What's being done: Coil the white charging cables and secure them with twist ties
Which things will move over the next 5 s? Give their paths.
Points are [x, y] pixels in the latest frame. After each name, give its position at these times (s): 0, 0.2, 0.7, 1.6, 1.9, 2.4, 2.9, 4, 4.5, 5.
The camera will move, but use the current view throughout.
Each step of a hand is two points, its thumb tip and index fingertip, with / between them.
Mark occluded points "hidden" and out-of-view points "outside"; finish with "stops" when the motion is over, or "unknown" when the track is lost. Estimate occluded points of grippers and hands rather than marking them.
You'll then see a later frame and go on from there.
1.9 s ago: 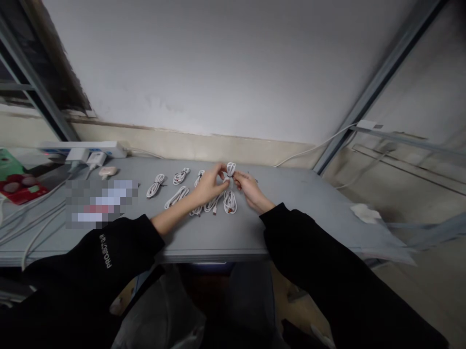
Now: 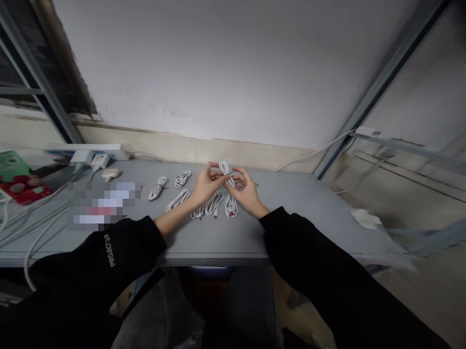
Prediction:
small white cable coil with black tie: [227, 173] [233, 175] [227, 181] stops
coiled white charging cable: [178, 200] [178, 200] [178, 200] [176, 198] [193, 165] [216, 179] [218, 179] [225, 188] [230, 182] [223, 179]
left hand: [231, 175]/[222, 168] [221, 170]/[218, 168] [186, 188]/[184, 188] [190, 186]/[188, 184] [197, 165]/[195, 165] [218, 168]/[212, 169] [231, 176]/[232, 173] [224, 191]/[224, 193] [228, 186]/[230, 188] [223, 180]/[222, 186]
right hand: [224, 184]/[232, 171] [229, 178]/[236, 172] [224, 181]/[229, 181] [232, 177]/[232, 178] [224, 177]/[225, 177] [213, 189]/[222, 192] [217, 188]/[216, 183] [222, 183]/[220, 185] [229, 174]/[230, 180] [247, 184]/[245, 180]

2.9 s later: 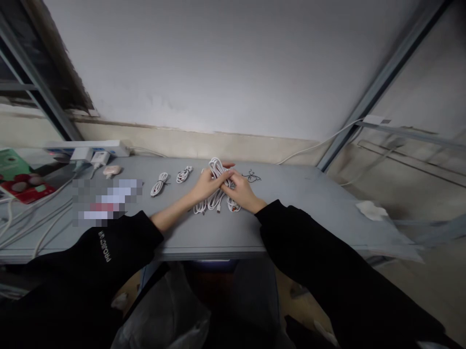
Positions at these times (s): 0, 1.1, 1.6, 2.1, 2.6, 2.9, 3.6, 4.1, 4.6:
coiled white charging cable: [219, 174] [227, 182] [232, 176] [225, 174] [222, 171] [222, 171] [212, 168] [213, 169] [221, 172]
black twist tie: hidden hidden hidden hidden hidden [245, 177] [248, 168] [244, 158] [224, 166]
left hand: [232, 170]/[234, 167] [226, 185]/[226, 188] [230, 180]/[232, 183] [224, 175]/[224, 181] [223, 173]/[222, 180] [222, 172]/[222, 179] [215, 164]/[216, 175] [220, 164]/[218, 176] [223, 166]/[221, 179]
right hand: [218, 183]/[217, 177] [224, 178]/[222, 180] [231, 168]/[232, 174] [249, 178]/[247, 174] [249, 180]/[245, 180] [248, 180]/[244, 178] [247, 173]/[244, 169] [246, 164]/[244, 160] [229, 171]/[227, 169]

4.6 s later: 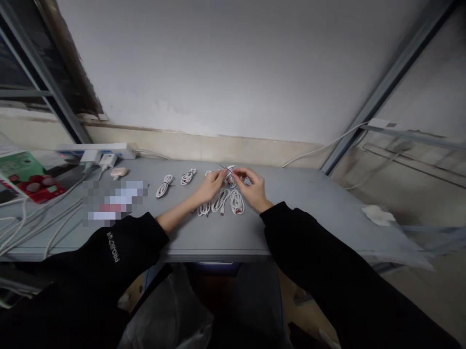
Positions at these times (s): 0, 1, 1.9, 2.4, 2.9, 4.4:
black twist tie: [228, 169] [226, 176] [225, 180] [225, 181] [228, 179] hidden
left hand: [227, 169]/[225, 182] [227, 164]/[223, 174] [230, 175]/[227, 181] [231, 174]/[226, 184] [229, 173]/[229, 175] [229, 180]/[230, 167]
right hand: [233, 173]/[231, 172] [227, 179]/[225, 179] [224, 182]/[227, 179] [223, 185]/[225, 187] [226, 180]/[230, 188] [232, 176]/[230, 181]

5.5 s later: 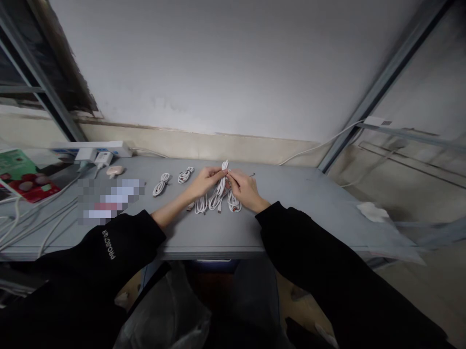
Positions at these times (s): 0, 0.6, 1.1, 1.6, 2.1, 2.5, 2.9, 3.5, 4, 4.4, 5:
coiled white charging cable: [223, 175] [220, 177] [180, 184] [175, 198] stops
loosely coiled white USB cable: [200, 203] [200, 203] [200, 203] [200, 203] [200, 203] [200, 203] [199, 200] [198, 199] [215, 184] [223, 177] [224, 172]
black twist tie: [224, 174] [222, 174] [198, 186] [175, 197] stops
left hand: [230, 170]/[227, 183] [229, 172]/[220, 182] [192, 179]/[186, 176] [185, 199]/[178, 191] [190, 189]/[183, 184] [207, 193]/[193, 194] [206, 195]/[192, 198] [207, 195]/[197, 197] [221, 174]/[219, 180] [223, 162]/[225, 171] [230, 171]/[232, 172]
right hand: [228, 176]/[227, 184] [226, 177]/[225, 183] [227, 176]/[227, 181] [227, 176]/[227, 182] [227, 176]/[227, 182] [227, 176]/[227, 182] [227, 177]/[227, 183] [227, 177]/[228, 183] [218, 185]/[219, 185] [222, 179]/[221, 179] [231, 174]/[233, 169]

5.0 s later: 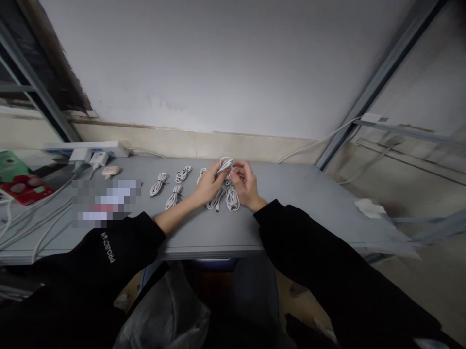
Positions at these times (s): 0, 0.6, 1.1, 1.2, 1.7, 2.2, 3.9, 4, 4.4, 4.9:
loosely coiled white USB cable: [222, 171] [230, 179] [229, 174] [225, 171] [220, 169] [219, 169] [225, 175] [228, 176] stops
black twist tie: hidden hidden hidden hidden [244, 175] [246, 176] [236, 169] [235, 170] hidden hidden
left hand: [228, 170]/[230, 171] [234, 185]/[232, 186] [233, 179]/[232, 183] [230, 174]/[227, 182] [227, 169]/[223, 181] stops
right hand: [229, 173]/[231, 168] [233, 170]/[232, 172] [241, 162]/[234, 166] [243, 166]/[238, 165] [243, 178]/[240, 180] [247, 180]/[243, 178] [237, 163]/[236, 167] [236, 163]/[234, 166] [232, 167]/[230, 169] [229, 170]/[232, 175]

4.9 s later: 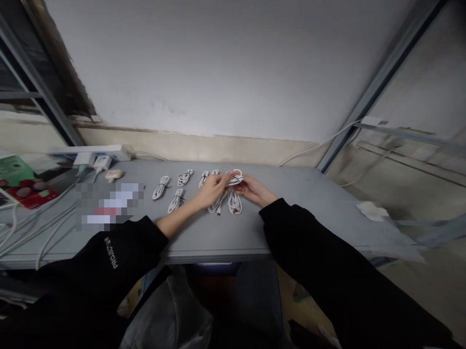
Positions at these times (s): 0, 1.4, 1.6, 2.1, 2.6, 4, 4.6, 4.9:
loosely coiled white USB cable: [232, 179] [219, 170] [220, 172] [222, 173] [223, 176] stops
left hand: [233, 172]/[228, 187] [224, 169]/[223, 177] [226, 170]/[223, 177] [225, 166]/[221, 178] [224, 171]/[222, 180] [230, 175]/[232, 179] [229, 179]/[232, 178] [230, 179]/[231, 178]
right hand: [231, 173]/[233, 178] [225, 178]/[228, 177] [227, 176]/[228, 178] [229, 178]/[229, 181] [225, 182]/[224, 184] [227, 177]/[227, 179] [229, 176]/[230, 178] [229, 175]/[230, 177]

